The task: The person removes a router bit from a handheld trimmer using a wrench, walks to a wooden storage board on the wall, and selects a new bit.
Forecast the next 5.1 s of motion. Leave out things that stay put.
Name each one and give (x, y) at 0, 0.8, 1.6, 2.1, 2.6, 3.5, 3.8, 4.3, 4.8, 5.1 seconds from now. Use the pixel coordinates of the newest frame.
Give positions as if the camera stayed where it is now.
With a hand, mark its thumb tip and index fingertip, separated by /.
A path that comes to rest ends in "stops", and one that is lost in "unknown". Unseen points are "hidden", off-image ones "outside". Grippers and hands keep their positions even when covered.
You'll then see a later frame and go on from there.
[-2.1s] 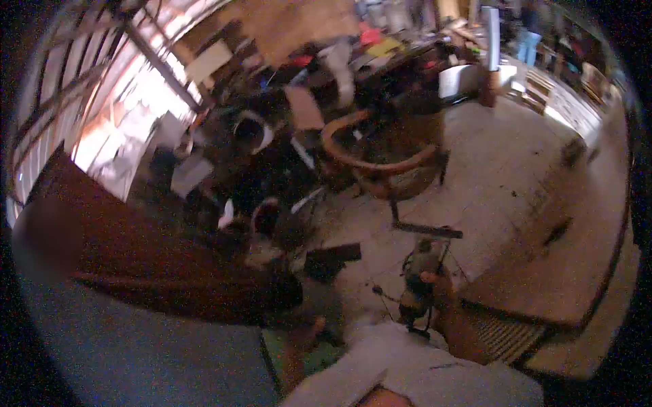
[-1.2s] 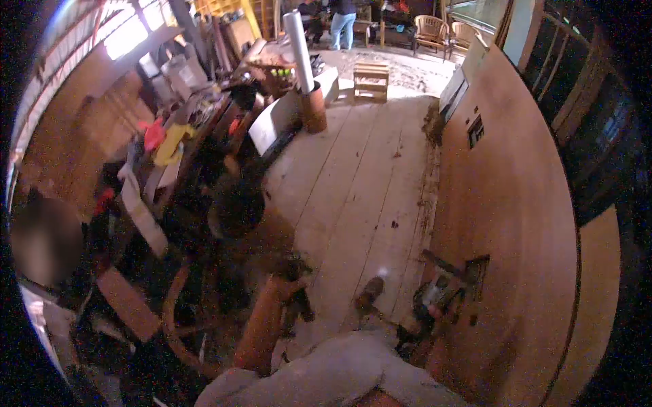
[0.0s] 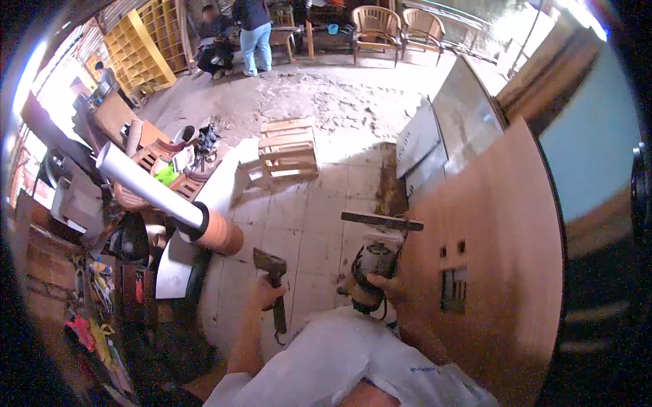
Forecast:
handheld trimmer with guide fence: (377, 260) (350, 49) (279, 24) (223, 39) (176, 58) (128, 81) (115, 89) (104, 101) (89, 116) (81, 127)
dark-handled hammer: (275, 282) (302, 67) (261, 51) (211, 66) (179, 80) (120, 96) (112, 103) (100, 117) (90, 125) (82, 139)
left hand: (288, 287)/(277, 286) (310, 66)/(304, 70) (266, 47)/(263, 53) (216, 61)/(213, 67) (181, 76)/(179, 82) (122, 93)/(121, 97) (114, 100)/(113, 105) (101, 114)/(100, 118) (90, 123)/(91, 126) (83, 136)/(83, 139)
right hand: (371, 274)/(379, 249) (349, 53)/(351, 51) (281, 25)/(278, 26) (225, 39)/(223, 41) (178, 56)/(176, 59) (128, 80)/(129, 82) (116, 88)/(116, 90) (104, 100)/(105, 101) (90, 114)/(90, 116) (82, 126)/(81, 127)

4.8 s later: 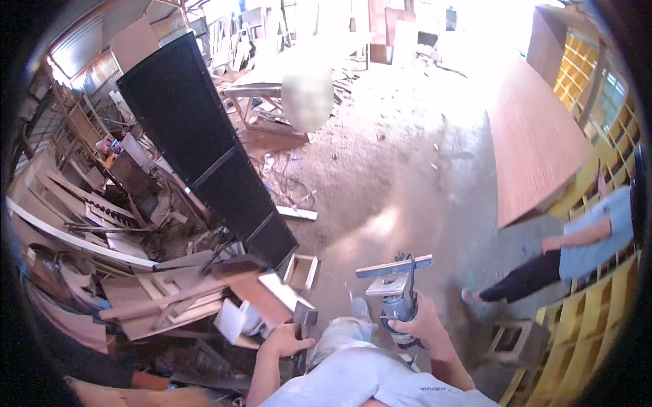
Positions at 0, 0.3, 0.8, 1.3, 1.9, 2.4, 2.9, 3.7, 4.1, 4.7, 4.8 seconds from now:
handheld trimmer with guide fence: (397, 302) (384, 174) (350, 102) (290, 79) (250, 74) (221, 74) (206, 74) (191, 73) stops
dark-handled hammer: (303, 333) (314, 209) (305, 132) (275, 102) (237, 94) (216, 85) (195, 85) (180, 83) (178, 81) (180, 77) (179, 76)
left hand: (313, 340)/(302, 332) (324, 220)/(314, 223) (309, 142)/(302, 149) (280, 109)/(275, 115) (242, 97)/(237, 104) (219, 87)/(217, 91) (198, 86)/(195, 90) (182, 85)/(181, 88) (180, 82)/(179, 85) stops
right hand: (391, 322)/(409, 293) (382, 190)/(392, 175) (347, 104)/(353, 103) (291, 79)/(293, 80) (250, 74)/(251, 75) (221, 73)/(220, 75) (205, 74)/(206, 75) (190, 74)/(192, 74) stops

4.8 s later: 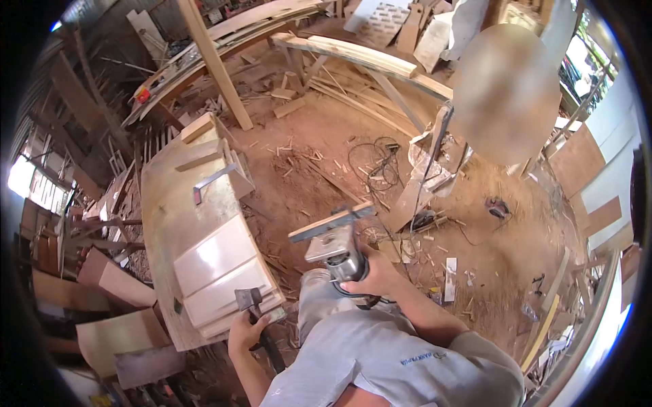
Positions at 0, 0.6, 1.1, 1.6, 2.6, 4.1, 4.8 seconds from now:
handheld trimmer with guide fence: (343, 259) (310, 115) (299, 71) (256, 62) (194, 102) (189, 140) (189, 137)
dark-handled hammer: (257, 319) (218, 207) (224, 207) (222, 201) stops
small red and black tape measure: hidden hidden hidden (208, 169) (190, 154) hidden hidden
left hand: (268, 317)/(256, 318) (219, 195)/(214, 207) (217, 198)/(215, 211) (201, 158)/(207, 163) (186, 144)/(183, 153) (190, 149)/(184, 156) (186, 138)/(186, 147)
right hand: (343, 285)/(348, 249) (304, 125)/(315, 118) (295, 75)/(303, 72) (253, 64)/(259, 62) (194, 102)/(199, 102) (201, 132)/(200, 129) (202, 124)/(205, 125)

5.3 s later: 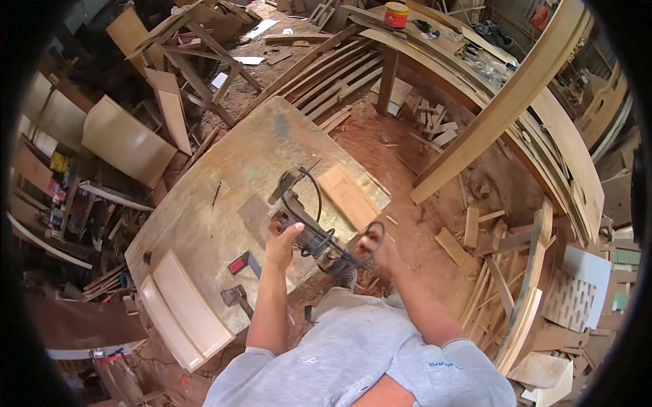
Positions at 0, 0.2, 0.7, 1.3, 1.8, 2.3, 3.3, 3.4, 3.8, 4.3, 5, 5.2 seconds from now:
handheld trimmer with guide fence: (303, 228) (299, 235) (353, 333) outside outside outside (120, 401) (112, 395) (85, 358) (65, 321) (48, 264) (48, 256)
left hand: (300, 225)/(293, 213) (312, 237)/(296, 224) (377, 333)/(343, 319) (314, 406)/outside outside outside (112, 400)/(112, 398) (105, 393)/(106, 391) (81, 365)/(82, 355) (61, 322)/(66, 316) (44, 264)/(49, 259) (44, 256)/(49, 251)
right hand: (363, 243)/(360, 236) (395, 282)/(383, 266) (395, 298)/(378, 280) (372, 393)/(363, 390) outside outside (133, 405)/(129, 396) (127, 403)/(122, 394) (100, 376)/(97, 369) (88, 305)/(91, 295) (86, 266)/(90, 267) (88, 261)/(91, 260)

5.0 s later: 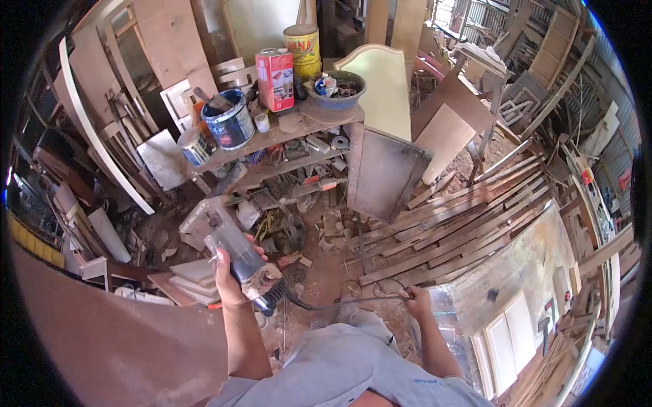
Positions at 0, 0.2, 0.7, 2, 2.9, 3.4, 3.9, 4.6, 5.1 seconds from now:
handheld trimmer with guide fence: (238, 256) (248, 222) (263, 168) (265, 138) hidden hidden (276, 152) (274, 136) (349, 153)
worn rectangular block: (221, 105) (221, 105) (221, 105) (233, 76) (231, 95) (230, 105) (230, 105) (230, 105) hidden
wrenches on a wire ring: hidden hidden hidden hidden hidden hidden (200, 78) (303, 57) (413, 196)
left hand: (212, 248)/(248, 239) (229, 219)/(253, 210) (262, 189)/(275, 170) (250, 145)/(282, 144) unknown
right hand: (395, 295)/(404, 297) (374, 281)/(383, 281) (357, 212)/(356, 207) (229, 71)/(231, 57) (216, 98)/(215, 96) (220, 113)/(223, 113) (206, 69)/(207, 68) (312, 38)/(311, 45) (425, 180)/(413, 184)

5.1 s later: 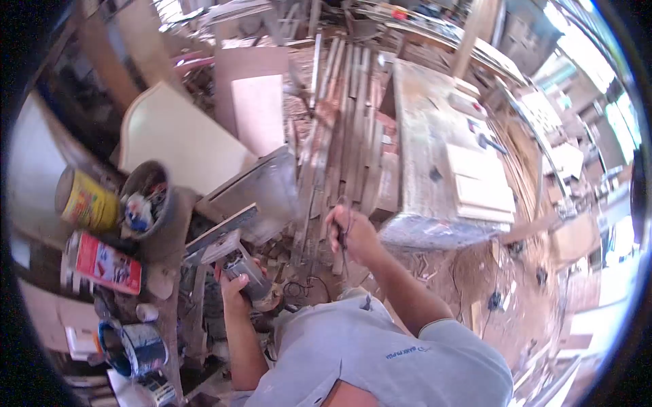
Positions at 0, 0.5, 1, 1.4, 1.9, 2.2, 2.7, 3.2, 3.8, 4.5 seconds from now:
handheld trimmer with guide fence: (242, 271) (409, 252) (433, 252) (442, 243) (456, 178) (446, 164) (433, 175) stops
wrenches on a wire ring: (341, 236) (427, 256) (429, 296) (441, 285) (460, 209) (448, 179) hidden hidden hidden hidden
left hand: (248, 278)/(246, 256) (411, 247)/(406, 231) (428, 241)/(442, 233) (447, 239)/(446, 234) (457, 212)/(441, 200) (449, 218)/(433, 211) (437, 226)/(417, 222) (417, 263)/(404, 263) (445, 349)/(441, 348) (507, 311)/(502, 312)
right hand: (334, 210)/(325, 223) (420, 257)/(419, 251) (422, 295)/(426, 275) (428, 288)/(429, 274) (455, 202)/(452, 204) (440, 176)/(443, 182) (436, 177)/(435, 180) (442, 171)/(442, 161) (439, 262)/(439, 260) (441, 274)/(439, 272)

